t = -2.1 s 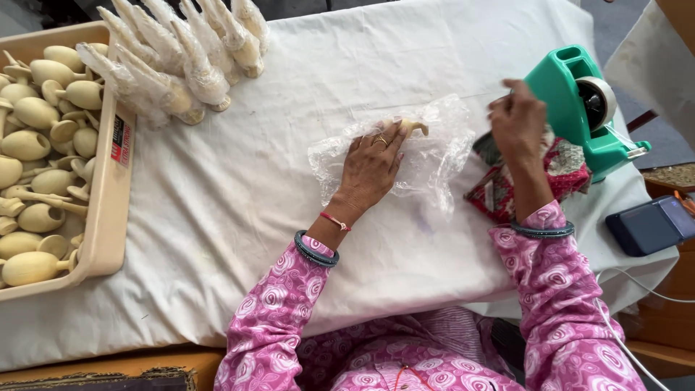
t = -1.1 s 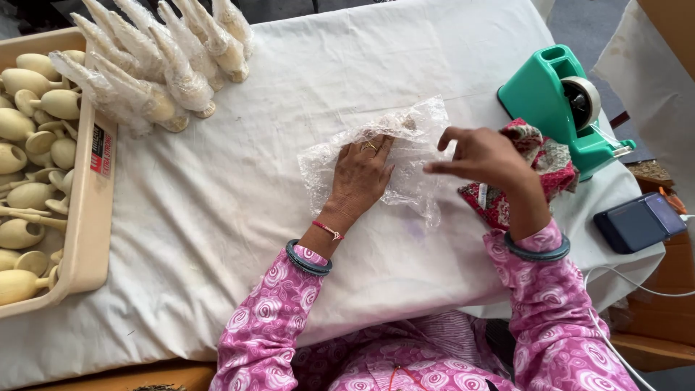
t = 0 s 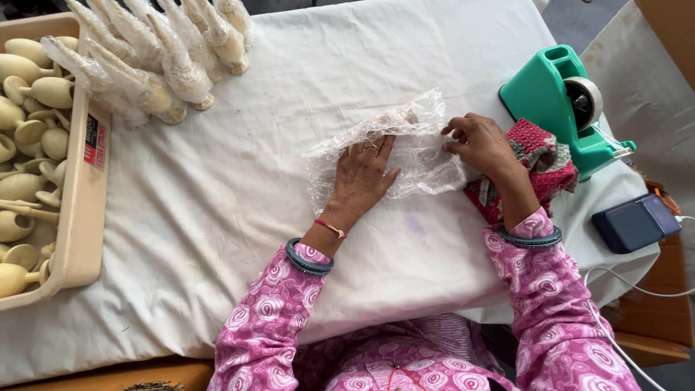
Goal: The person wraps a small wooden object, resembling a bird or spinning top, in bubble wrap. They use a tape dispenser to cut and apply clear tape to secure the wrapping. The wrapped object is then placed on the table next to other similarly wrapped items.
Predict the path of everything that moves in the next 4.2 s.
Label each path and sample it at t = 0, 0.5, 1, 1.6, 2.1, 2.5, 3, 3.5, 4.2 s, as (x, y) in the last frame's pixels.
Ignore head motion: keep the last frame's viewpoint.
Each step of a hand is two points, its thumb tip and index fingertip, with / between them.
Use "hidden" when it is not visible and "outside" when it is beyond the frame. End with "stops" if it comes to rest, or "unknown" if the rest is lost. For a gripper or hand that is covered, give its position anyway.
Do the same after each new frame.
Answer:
clear bubble wrap sheet: (400, 150) (403, 151) (400, 157) (400, 157) (402, 153) (407, 156) (403, 159) (385, 158) (393, 160)
left hand: (396, 172)/(390, 134) (397, 172)/(393, 135) (397, 171)/(392, 143) (398, 171)/(392, 145) (397, 170)/(392, 143) (399, 168)/(396, 139) (399, 168)/(394, 140) (398, 169)/(393, 146) (387, 153)/(377, 161)
right hand: (445, 148)/(445, 135) (467, 119)/(465, 105) (443, 108)/(441, 102) (433, 150)/(440, 113) (449, 111)/(446, 102) (486, 102)/(479, 89) (432, 149)/(457, 89) (404, 151)/(406, 132) (440, 134)/(435, 128)

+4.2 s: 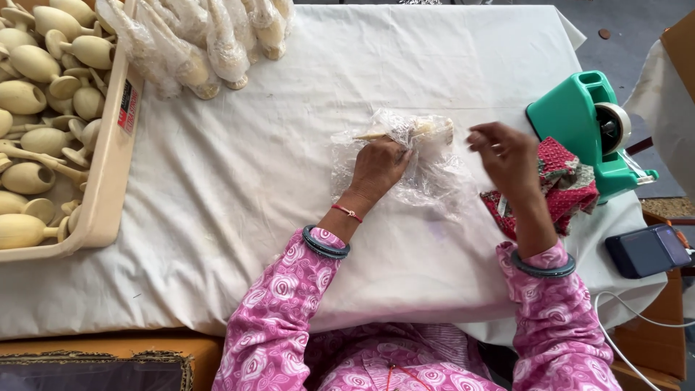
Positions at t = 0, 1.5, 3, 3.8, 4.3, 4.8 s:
clear bubble wrap sheet: (416, 161) (403, 170) (399, 169) (398, 174) (394, 177) (388, 174)
left hand: (412, 153)/(399, 160) (395, 153)/(393, 151) (402, 139)/(411, 126) (402, 156)/(401, 134) (376, 129)/(370, 117) (362, 132)/(341, 120)
right hand: (469, 139)/(464, 133) (409, 148)/(410, 117) (436, 155)/(430, 144) (415, 148)/(419, 123) (405, 146)/(412, 118) (405, 147)/(412, 122)

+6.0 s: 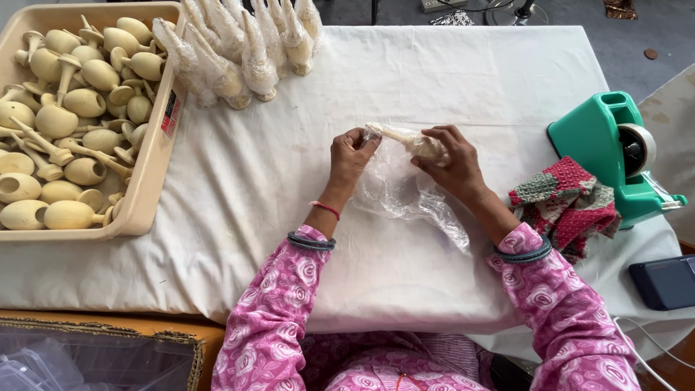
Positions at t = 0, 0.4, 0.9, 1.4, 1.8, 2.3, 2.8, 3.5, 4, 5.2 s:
clear bubble wrap sheet: (397, 181) (400, 183) (397, 181) (394, 176) (391, 175) (394, 175) (402, 171) (401, 169) (396, 169) (415, 168)
left hand: (381, 136)/(380, 141) (377, 138)/(365, 142) (380, 142)/(366, 135) (383, 148)/(369, 130) (373, 133)/(376, 134) (375, 137)/(371, 139) (384, 139)/(383, 136) (384, 141)/(377, 155) (391, 140)/(381, 134) (409, 144)/(412, 155)
right hand: (412, 160)/(423, 131) (414, 161)/(421, 133) (411, 167)/(416, 133) (404, 167)/(412, 135) (406, 166)/(414, 137) (403, 167)/(412, 139) (414, 162)/(413, 131) (403, 171)/(405, 136) (410, 167)/(405, 142) (423, 140)/(422, 146)

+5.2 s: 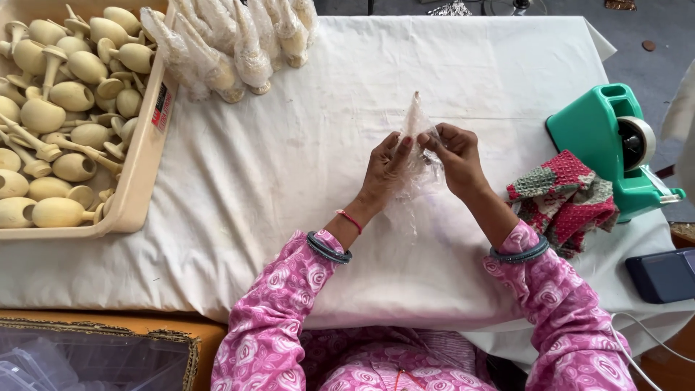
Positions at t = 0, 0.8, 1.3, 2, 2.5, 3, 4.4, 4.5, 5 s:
pointed wooden spinning top: (416, 141) (395, 144) (399, 149) (408, 153) (373, 145) (385, 143) (386, 130) stops
clear bubble wrap sheet: (415, 165) (402, 165) (404, 168) (412, 174) (388, 166) (406, 156) (395, 137) stops
left hand: (409, 140)/(412, 151) (392, 131)/(407, 139) (393, 132)/(405, 131) (396, 131)/(419, 139) (358, 118)/(363, 124) (398, 133)/(381, 127) (402, 141)/(390, 132) (399, 138)/(391, 128) (410, 149)/(393, 121)
right hand: (423, 136)/(422, 142) (446, 128)/(445, 122) (421, 139)/(420, 151) (423, 149)/(428, 135) (386, 198)/(387, 154) (413, 156)/(416, 151) (412, 161)/(416, 164) (415, 157)/(415, 163) (419, 155)/(417, 153)

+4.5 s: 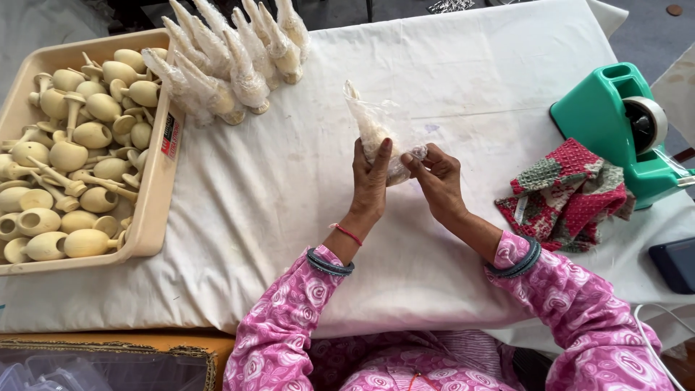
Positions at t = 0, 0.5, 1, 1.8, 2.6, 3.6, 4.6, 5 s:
pointed wooden spinning top: (374, 135) (377, 135) (383, 139) (409, 147) (419, 160) (407, 149) (403, 145) (398, 144)
clear bubble wrap sheet: (382, 141) (383, 140) (388, 143) (409, 152) (418, 169) (406, 156) (403, 152) (397, 149)
left hand: (386, 142)/(381, 132) (399, 151)/(383, 125) (402, 161)/(398, 133) (420, 173)/(398, 136) (421, 186)/(420, 150) (409, 160)/(411, 136) (410, 149)/(406, 150) (413, 153)/(404, 150)
right hand: (405, 158)/(407, 164) (409, 156)/(407, 154) (413, 151)/(415, 154) (425, 133)/(436, 148) (433, 137)/(418, 153) (435, 132)/(422, 137) (408, 151)/(409, 145) (435, 135)/(420, 132)

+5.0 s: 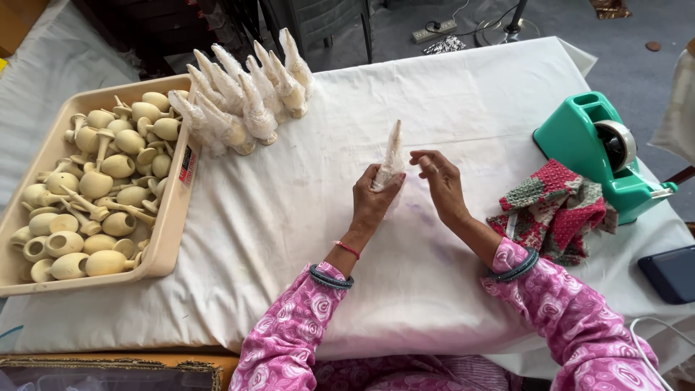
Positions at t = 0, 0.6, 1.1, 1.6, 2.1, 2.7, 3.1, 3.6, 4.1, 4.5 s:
pointed wooden spinning top: (390, 168) (401, 178) (395, 177) (393, 175) (372, 168) (372, 165) (374, 162) stops
clear bubble wrap sheet: (390, 173) (400, 183) (396, 185) (393, 180) (372, 174) (373, 171) (374, 167) stops
strip of clear tape: hidden hidden hidden hidden hidden (645, 167) (638, 168) (647, 159) (663, 187) (653, 178)
left hand: (404, 176)/(396, 174) (405, 181)/(406, 176) (397, 175)/(409, 167) (405, 183)/(404, 175) (386, 174)/(382, 168) (385, 168)/(381, 167) stops
right hand: (424, 159)/(410, 157) (412, 163)/(407, 173) (406, 175)/(397, 160) (408, 169)/(403, 157) (402, 168)/(404, 156) (662, 161)/(664, 162) (650, 162)/(643, 171) (652, 162)/(650, 163) (681, 188)/(677, 193) (670, 188)/(666, 191)

